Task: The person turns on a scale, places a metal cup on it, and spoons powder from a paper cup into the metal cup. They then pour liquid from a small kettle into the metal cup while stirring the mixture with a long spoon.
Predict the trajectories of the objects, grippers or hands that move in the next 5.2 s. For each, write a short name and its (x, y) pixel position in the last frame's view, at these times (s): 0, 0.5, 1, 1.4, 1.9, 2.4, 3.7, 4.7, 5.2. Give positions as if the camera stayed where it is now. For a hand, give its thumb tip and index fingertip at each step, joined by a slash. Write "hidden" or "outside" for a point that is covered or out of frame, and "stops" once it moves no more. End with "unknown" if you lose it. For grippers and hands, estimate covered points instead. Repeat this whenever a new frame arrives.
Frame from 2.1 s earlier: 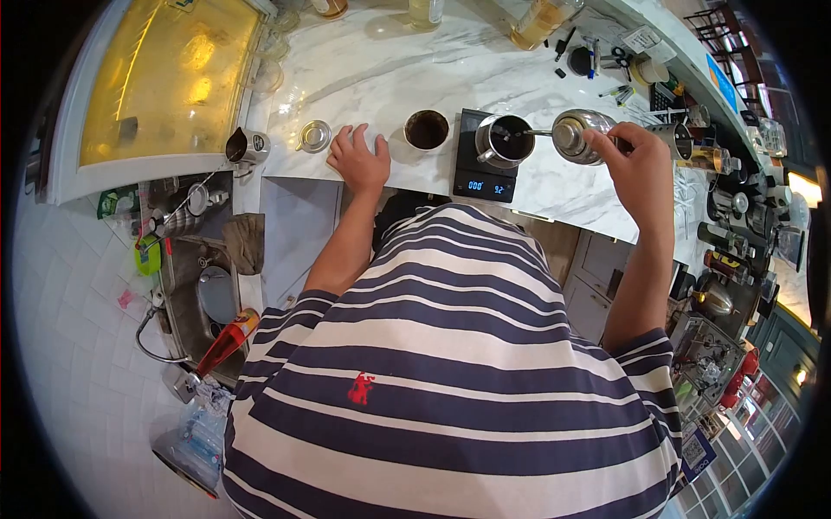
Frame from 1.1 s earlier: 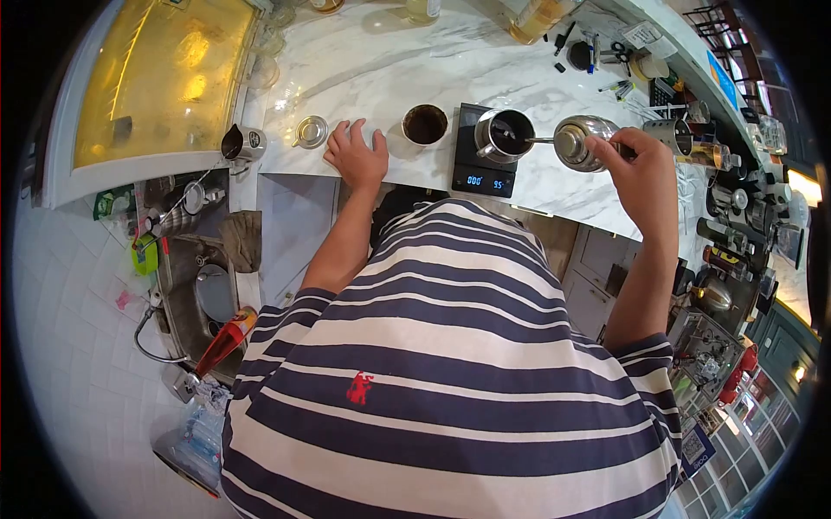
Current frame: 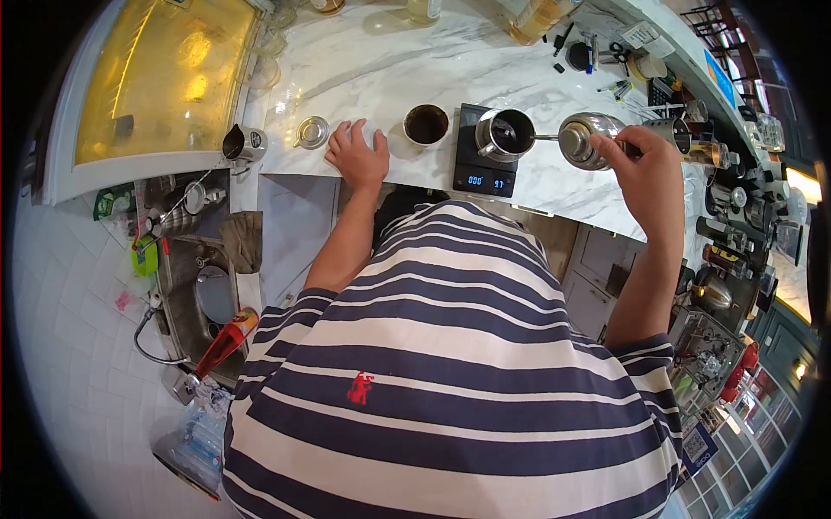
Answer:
small steel gooseneck kettle: (591, 140) (573, 136) (585, 138) (571, 131) (588, 142) (579, 130) (579, 154) (574, 147) (579, 128)
left hand: (378, 134)/(362, 121) (378, 134)/(362, 121) (378, 134)/(363, 121) (379, 134)/(364, 122) (383, 136)/(368, 117) (384, 125)/(374, 102) stops
right hand: (595, 137)/(614, 148) (578, 134)/(598, 144) (588, 132)/(606, 144) (574, 126)/(595, 141) (592, 136)/(611, 150) (584, 130)/(600, 141) (582, 151)/(598, 163) (577, 146)/(592, 155) (582, 129)/(598, 142)

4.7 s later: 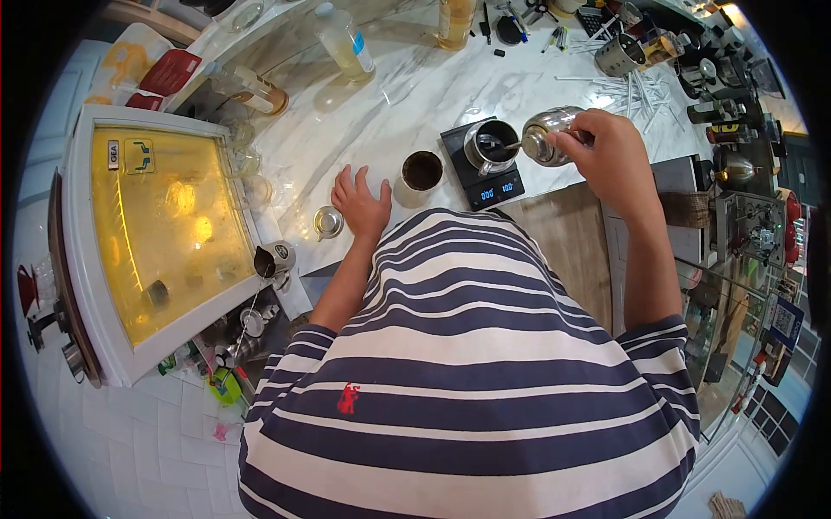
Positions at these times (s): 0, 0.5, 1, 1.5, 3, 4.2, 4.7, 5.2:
small steel gooseneck kettle: (553, 136) (549, 119) (555, 138) (546, 120) (567, 130) (557, 124) (566, 131) (561, 142)
right hand: (555, 136)/(571, 134) (552, 119)/(569, 120) (557, 138)/(573, 136) (547, 119)/(568, 119) (571, 126)/(589, 131) (560, 121)/(579, 127) (568, 126)/(587, 129) (564, 137)/(585, 141)

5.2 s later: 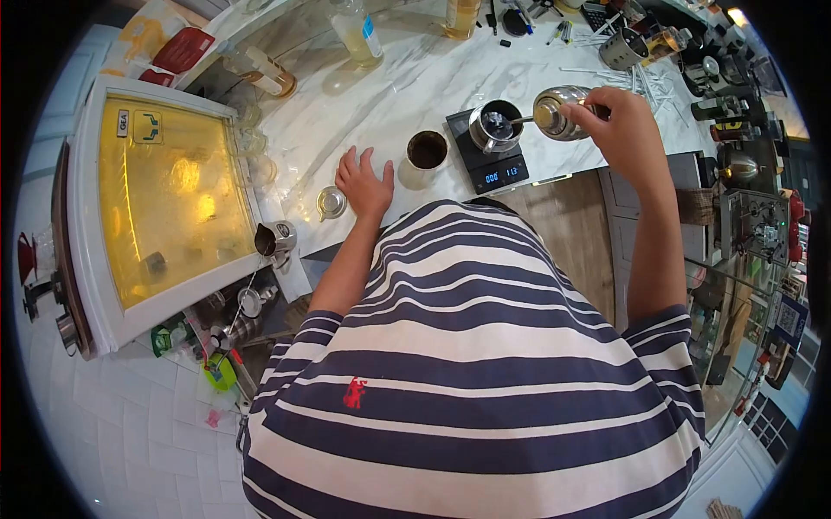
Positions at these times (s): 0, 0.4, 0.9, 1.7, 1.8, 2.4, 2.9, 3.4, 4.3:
small steel gooseneck kettle: (564, 113) (575, 103) (569, 115) (566, 111) (565, 107) (556, 114) (540, 112) (554, 104) (556, 101)
right hand: (566, 106)/(587, 113) (575, 98)/(596, 107) (570, 111)/(591, 112) (564, 105)/(587, 106) (563, 102)/(585, 103) (556, 109)/(577, 114) (541, 106)/(561, 109) (551, 96)/(573, 102) (557, 94)/(578, 102)

